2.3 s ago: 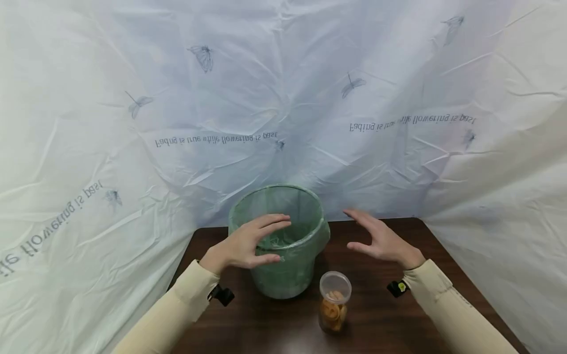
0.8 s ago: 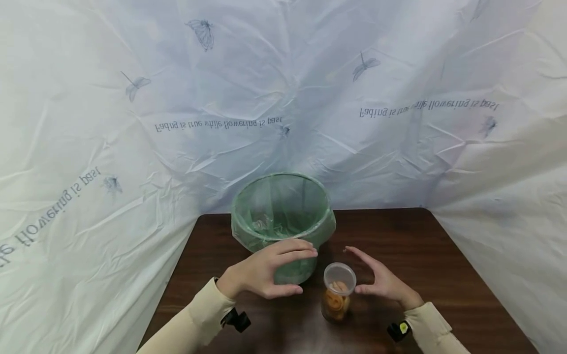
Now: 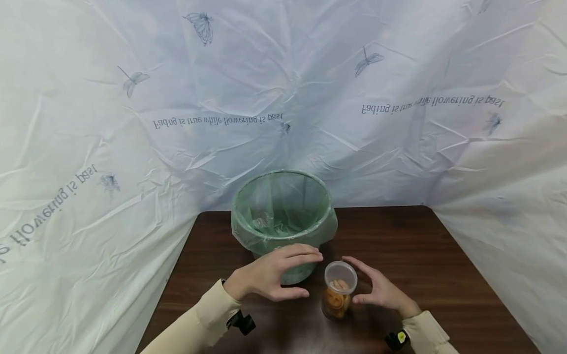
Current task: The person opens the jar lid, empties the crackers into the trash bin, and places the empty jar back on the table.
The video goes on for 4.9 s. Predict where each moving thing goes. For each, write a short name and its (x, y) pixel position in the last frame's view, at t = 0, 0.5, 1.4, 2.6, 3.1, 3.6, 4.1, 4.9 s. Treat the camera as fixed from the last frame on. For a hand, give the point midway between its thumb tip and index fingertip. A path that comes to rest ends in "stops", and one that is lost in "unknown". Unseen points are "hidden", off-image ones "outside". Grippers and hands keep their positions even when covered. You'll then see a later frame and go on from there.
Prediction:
left hand: (317, 280) (321, 281) (323, 284) (323, 284) (323, 282) (324, 280) (326, 281) (332, 282)
right hand: (352, 280) (349, 286) (346, 289) (341, 293) stops

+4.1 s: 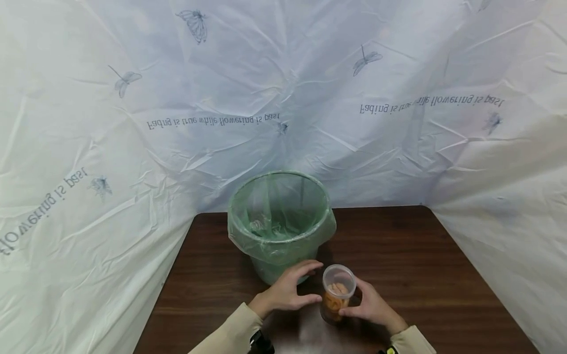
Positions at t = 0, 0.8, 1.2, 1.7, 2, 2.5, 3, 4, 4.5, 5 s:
left hand: (324, 284) (330, 286) (333, 287) (334, 286) (337, 286) (340, 287) stops

